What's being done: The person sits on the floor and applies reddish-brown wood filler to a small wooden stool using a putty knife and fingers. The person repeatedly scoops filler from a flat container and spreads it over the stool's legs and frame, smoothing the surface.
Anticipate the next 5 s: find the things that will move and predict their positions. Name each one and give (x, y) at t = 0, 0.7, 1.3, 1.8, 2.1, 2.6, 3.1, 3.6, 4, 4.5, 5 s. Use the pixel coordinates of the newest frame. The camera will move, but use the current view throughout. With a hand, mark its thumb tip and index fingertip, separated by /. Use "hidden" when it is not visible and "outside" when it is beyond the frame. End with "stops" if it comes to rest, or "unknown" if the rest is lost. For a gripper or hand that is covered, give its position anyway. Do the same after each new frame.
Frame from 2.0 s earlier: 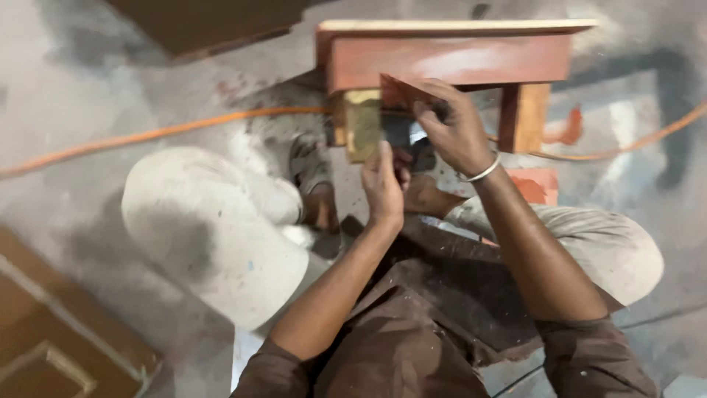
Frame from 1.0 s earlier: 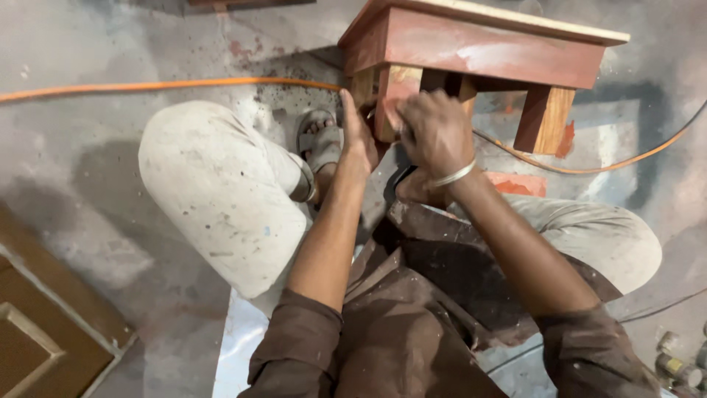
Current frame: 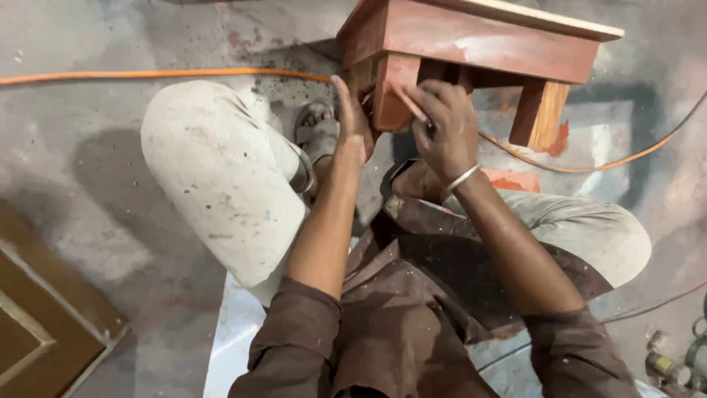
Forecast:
wide flat putty knife: (413, 106) (405, 97) (400, 88) (387, 158) (424, 86) (427, 117) (393, 131) (527, 145) (620, 118) (623, 144) (598, 163)
left hand: (333, 88)/(370, 84) (339, 102)/(391, 102) (337, 102)/(392, 101) (330, 99)/(384, 95) (331, 101)/(386, 98) (337, 105)/(385, 104) (337, 111)/(379, 108) (428, 139)/(448, 144) (521, 132)/(519, 143) (540, 125)/(542, 137) (542, 120)/(548, 132)
right hand: (419, 130)/(408, 101) (422, 110)/(413, 89) (414, 103)/(408, 76) (407, 173)/(395, 142) (436, 108)/(428, 85) (438, 138)/(435, 103) (401, 138)/(397, 118) (534, 159)/(541, 138) (622, 140)/(632, 121) (624, 165)/(625, 139) (616, 174)/(611, 150)

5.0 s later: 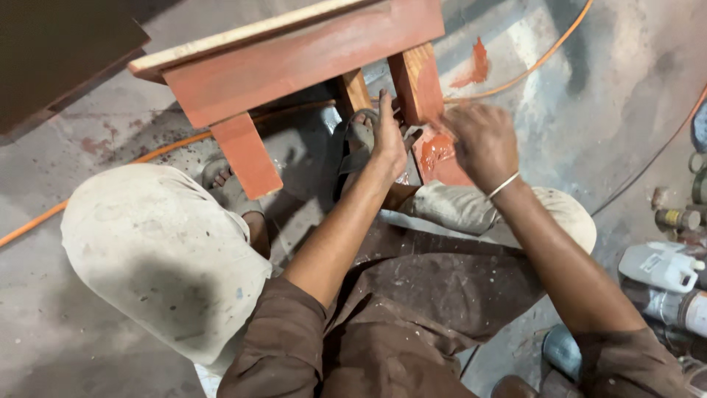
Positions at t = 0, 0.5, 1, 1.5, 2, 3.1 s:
wide flat putty knife: (440, 126) (417, 76) (452, 69) (452, 77) (440, 137) (412, 70)
left hand: (384, 91)/(405, 95) (368, 100)/(386, 105) (370, 97)/(389, 102) (373, 102)/(389, 107) (368, 97)/(387, 106) (348, 101)/(371, 101)
right hand: (462, 129)/(444, 108) (433, 83)/(420, 61) (466, 92)/(456, 67) (465, 92)/(452, 70) (451, 144)/(436, 119) (417, 82)/(410, 48)

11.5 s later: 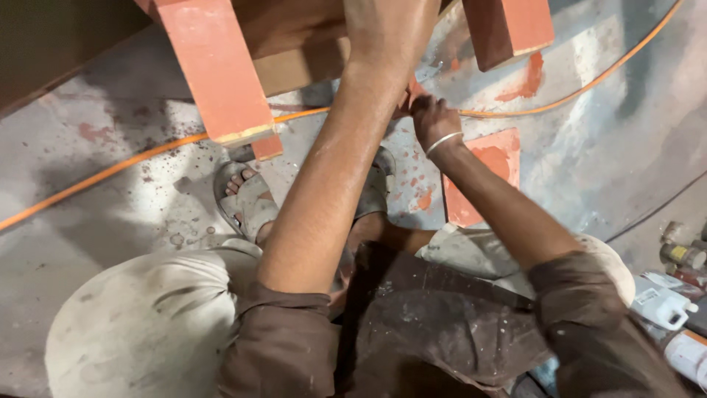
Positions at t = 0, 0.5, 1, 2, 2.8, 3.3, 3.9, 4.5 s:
small wooden stool: hidden hidden hidden (361, 154) (377, 128) stops
wide flat putty knife: (412, 93) (432, 115) (457, 142) (430, 153) (486, 211) (449, 252) (486, 178) (454, 177)
right hand: (421, 111)/(421, 99) (403, 79)/(405, 70) (458, 146)/(460, 145) (444, 177)/(434, 148) (504, 220)/(496, 231) (552, 277)/(554, 261) (556, 74)/(590, 22) (532, 47)/outside

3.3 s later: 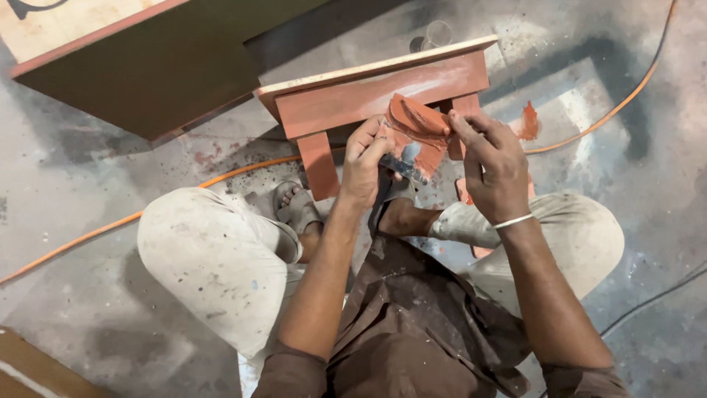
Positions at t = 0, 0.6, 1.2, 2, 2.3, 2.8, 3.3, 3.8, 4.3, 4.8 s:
wide flat putty knife: (413, 137) (438, 109) (422, 116) (408, 110) (407, 109) (374, 92) (342, 87) (337, 91) (339, 90) (319, 86)
left hand: (389, 132)/(394, 140) (409, 98)/(415, 111) (400, 116)/(409, 107) (385, 107)/(398, 101) (384, 107)/(395, 101) (354, 95)/(360, 92) (322, 94)/(331, 81) (318, 98)/(323, 92) (320, 99)/(324, 94) (294, 89)/(299, 89)
right hand: (473, 143)/(456, 112) (489, 72)/(501, 43) (479, 66)/(494, 38) (454, 81)/(478, 43) (476, 62)/(494, 28) (422, 78)/(457, 37) (427, 77)/(445, 40) (443, 31)/(447, 47) (398, 80)/(422, 37) (411, 70)/(437, 27)

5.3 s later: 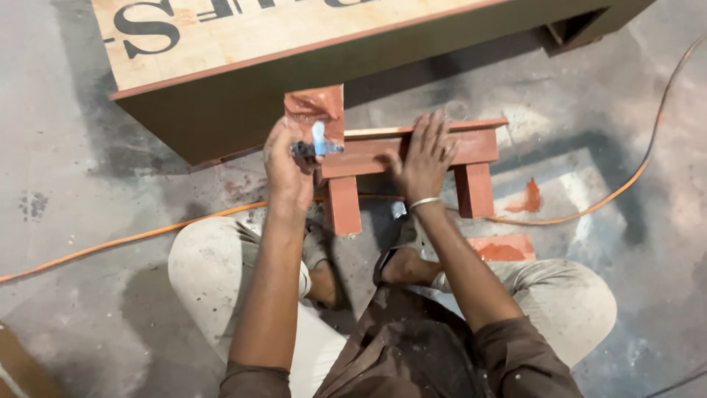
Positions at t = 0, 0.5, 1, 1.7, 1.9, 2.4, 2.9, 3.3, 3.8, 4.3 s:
wide flat putty knife: (316, 119) (299, 141) (325, 199) (292, 152) (283, 145) (270, 137) (260, 147) (324, 198) (379, 187) (419, 158)
left hand: (296, 129)/(303, 126) (278, 147)/(285, 140) (306, 188)/(329, 170) (272, 153)/(279, 147) (264, 153)/(268, 145) (250, 146)/(253, 139) (240, 151)/(244, 142) (304, 191)/(331, 165) (359, 175)/(365, 175) (398, 157)/(404, 154)
right hand: (386, 152)/(421, 119) (386, 151)/(402, 119) (372, 181)/(333, 159) (370, 159)/(369, 130) (340, 158)/(363, 120) (352, 157)/(371, 120) (309, 153)/(290, 123) (373, 180)/(331, 169) (421, 208)/(401, 186) (489, 150)/(498, 130)

